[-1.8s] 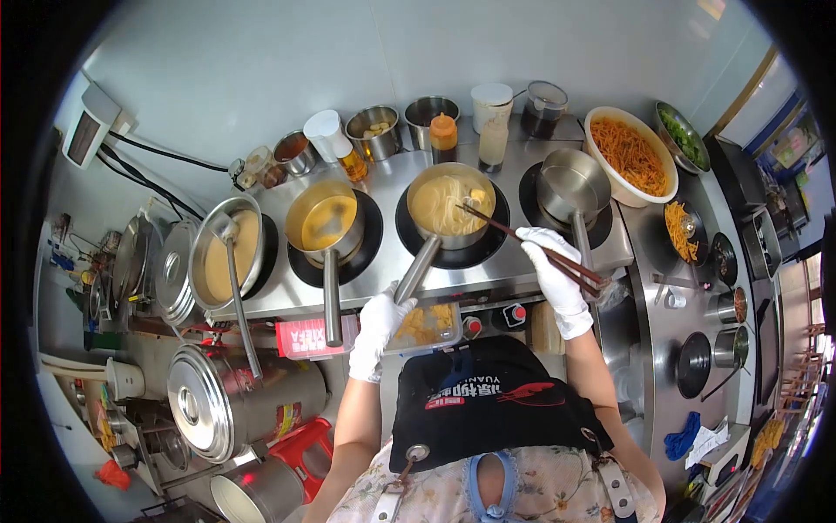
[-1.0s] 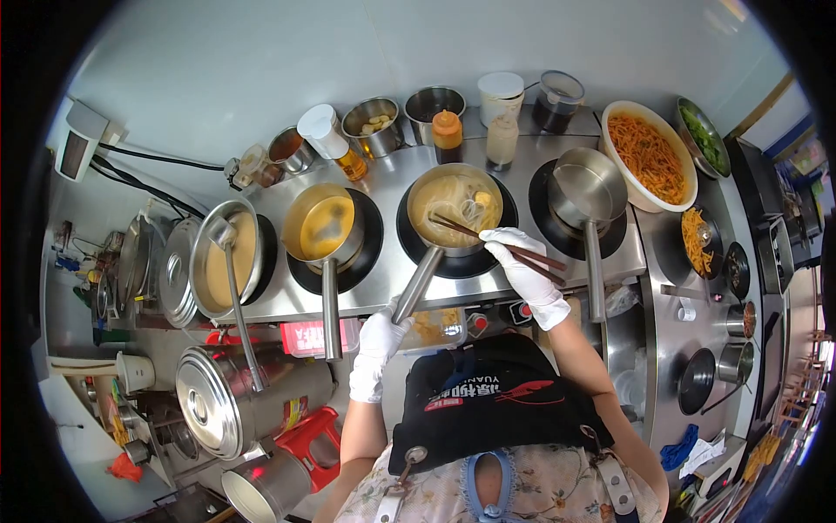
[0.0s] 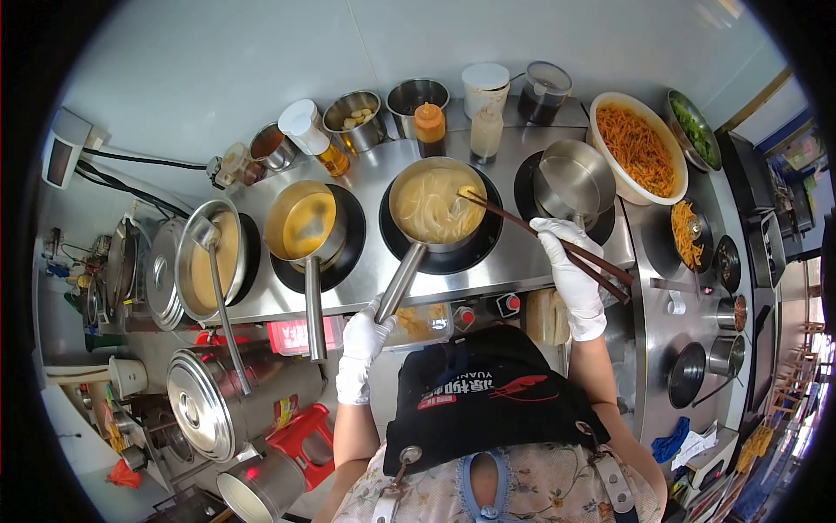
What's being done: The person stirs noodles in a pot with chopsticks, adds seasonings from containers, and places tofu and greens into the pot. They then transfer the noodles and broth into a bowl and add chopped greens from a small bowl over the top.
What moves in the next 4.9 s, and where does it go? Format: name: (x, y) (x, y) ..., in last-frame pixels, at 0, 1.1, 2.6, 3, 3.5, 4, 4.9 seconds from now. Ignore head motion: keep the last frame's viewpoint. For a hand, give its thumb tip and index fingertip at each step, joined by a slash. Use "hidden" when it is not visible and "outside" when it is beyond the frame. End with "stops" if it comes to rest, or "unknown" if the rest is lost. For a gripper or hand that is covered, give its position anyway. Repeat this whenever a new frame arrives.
long brown wooden chopsticks: (549, 241) (517, 238) (485, 229) (508, 213) (510, 251) (481, 222) (530, 241)
right hand: (541, 237)/(539, 226) (504, 237)/(501, 230) (472, 230)/(466, 221) (497, 210)/(494, 202) (490, 249)/(487, 241) (468, 223)/(463, 213) (513, 241)/(509, 231)

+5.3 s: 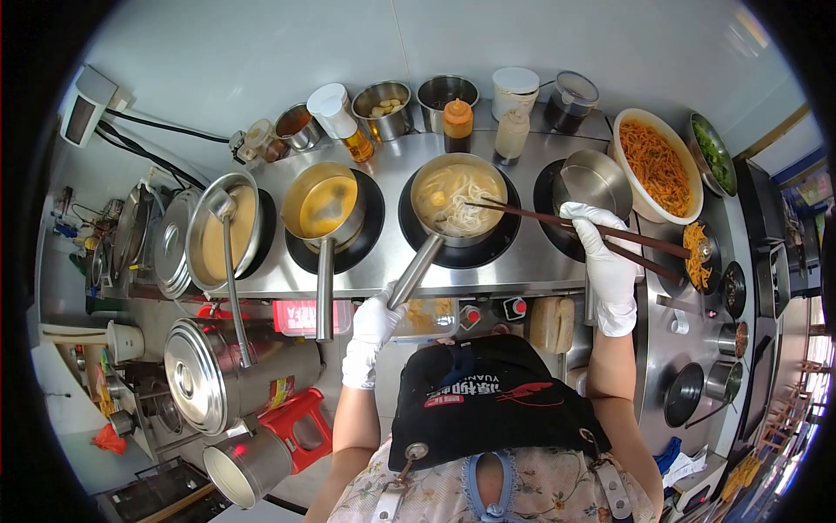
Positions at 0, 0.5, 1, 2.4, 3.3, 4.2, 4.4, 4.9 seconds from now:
long brown wooden chopsticks: (577, 228) (524, 236) (525, 206) (513, 233) (546, 232) (545, 237) (541, 242) (512, 220)
right hand: (574, 221)/(572, 212) (513, 237)/(508, 228) (522, 208)/(520, 198) (501, 235)/(498, 223) (532, 231)/(530, 222) (534, 238)/(533, 226) (530, 241)/(528, 230) (502, 225)/(499, 213)

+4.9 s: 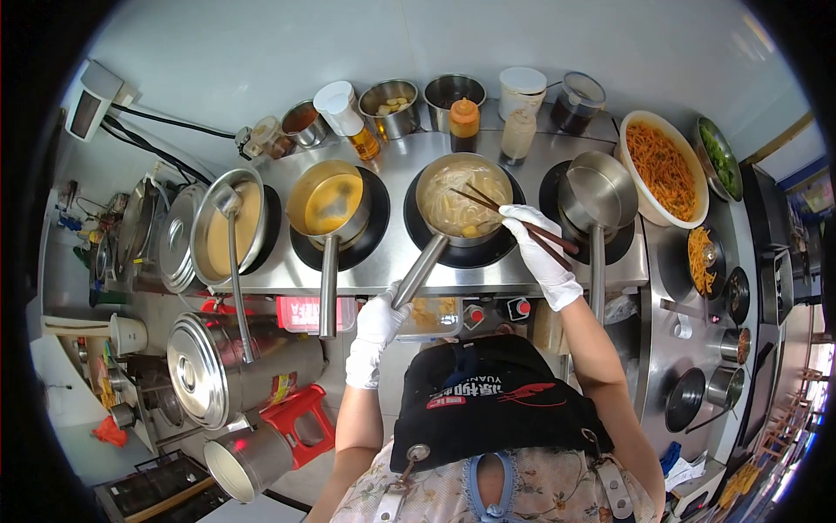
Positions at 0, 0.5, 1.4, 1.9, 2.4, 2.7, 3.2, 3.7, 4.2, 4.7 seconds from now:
long brown wooden chopsticks: (517, 221) (568, 226) (523, 220) (547, 227) (554, 220) (545, 222) (525, 222) (510, 233) (511, 229) (539, 222)
right hand: (507, 225)/(504, 214) (556, 221)/(554, 215) (512, 222)/(510, 211) (531, 226)/(530, 219) (535, 216)/(533, 210) (530, 217)/(527, 212) (511, 223)/(508, 216) (500, 230)/(496, 224) (498, 226)/(495, 220) (524, 220)/(521, 212)

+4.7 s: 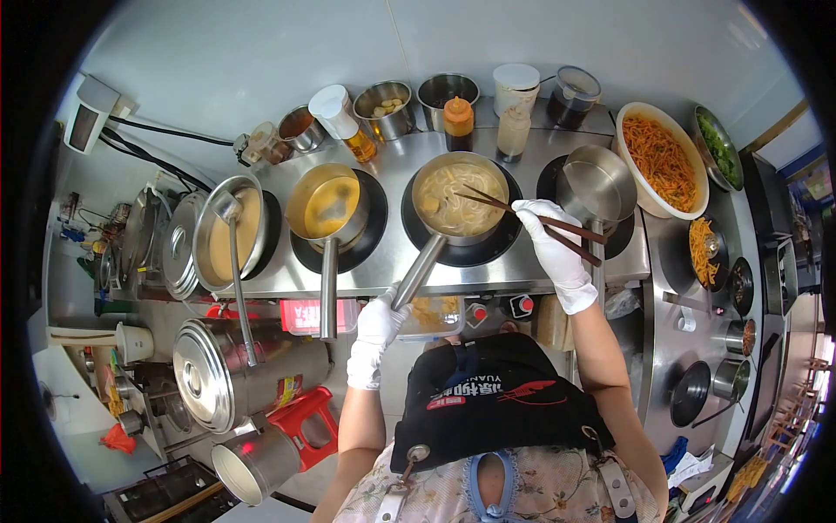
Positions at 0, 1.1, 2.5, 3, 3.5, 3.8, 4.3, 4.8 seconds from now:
long brown wooden chopsticks: (533, 218) (526, 219) (539, 218) (530, 221) (523, 235) (553, 219) (516, 227) (539, 228)
right hand: (518, 217)/(514, 209) (514, 215)/(511, 209) (523, 214)/(519, 207) (519, 222)/(516, 214) (509, 231)/(507, 227) (538, 213)/(534, 209) (507, 229)/(503, 219) (529, 226)/(528, 218)

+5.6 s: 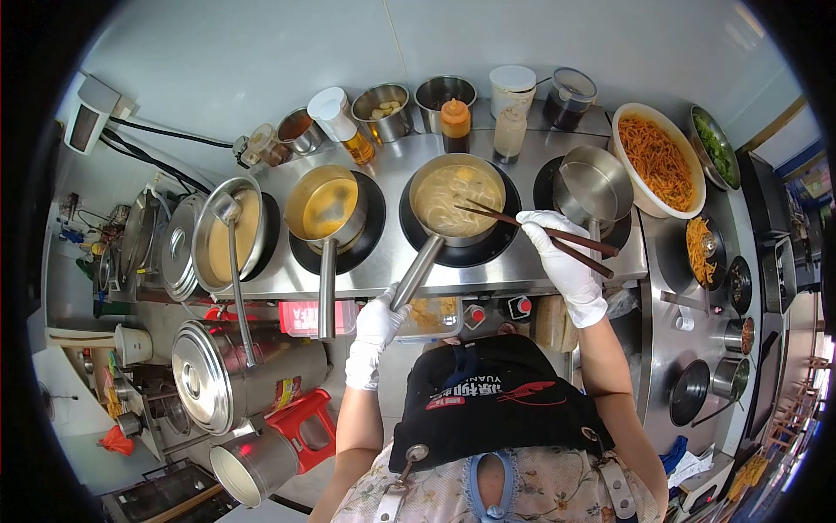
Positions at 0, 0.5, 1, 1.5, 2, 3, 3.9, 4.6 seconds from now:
long brown wooden chopsticks: (541, 231) (504, 240) (546, 220) (547, 222) (540, 224) (526, 229) (501, 236) (532, 230)
right hand: (528, 227)/(524, 219) (493, 242)/(490, 231) (536, 216)/(532, 209) (539, 219)/(537, 210) unknown

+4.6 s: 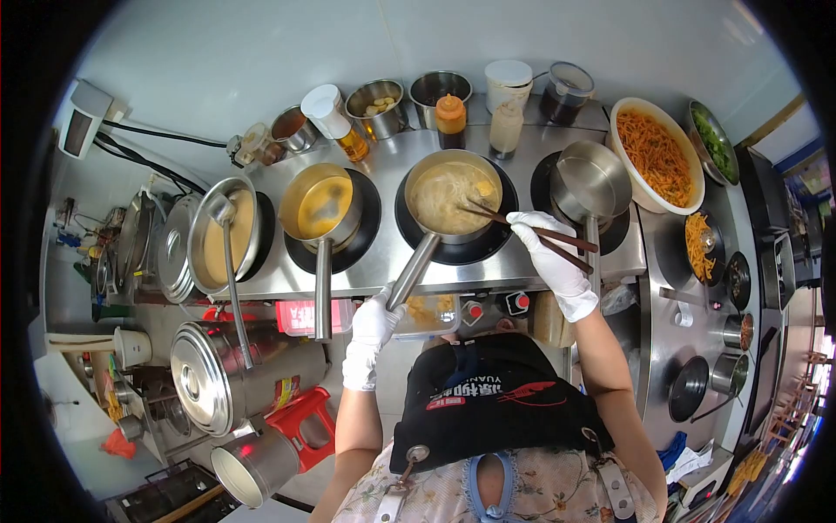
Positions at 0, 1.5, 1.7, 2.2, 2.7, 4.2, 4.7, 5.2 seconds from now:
long brown wooden chopsticks: (529, 229) (573, 233) (574, 234) (576, 236) (576, 235) (475, 222) (325, 283) (317, 312)
left hand: (406, 308)/(387, 282) (406, 310)/(388, 284) (405, 310)/(388, 283) (408, 309)/(388, 286) (407, 309)/(388, 285) (460, 252)/(459, 235) (306, 274)/(323, 276) (303, 304)/(319, 304)
right hand: (516, 228)/(514, 219) (567, 228)/(565, 219) (569, 228)/(567, 220) (571, 230)/(569, 220) (570, 230)/(569, 221) (538, 228)/(513, 231) (516, 165)/(530, 154) (487, 134)/(510, 110)

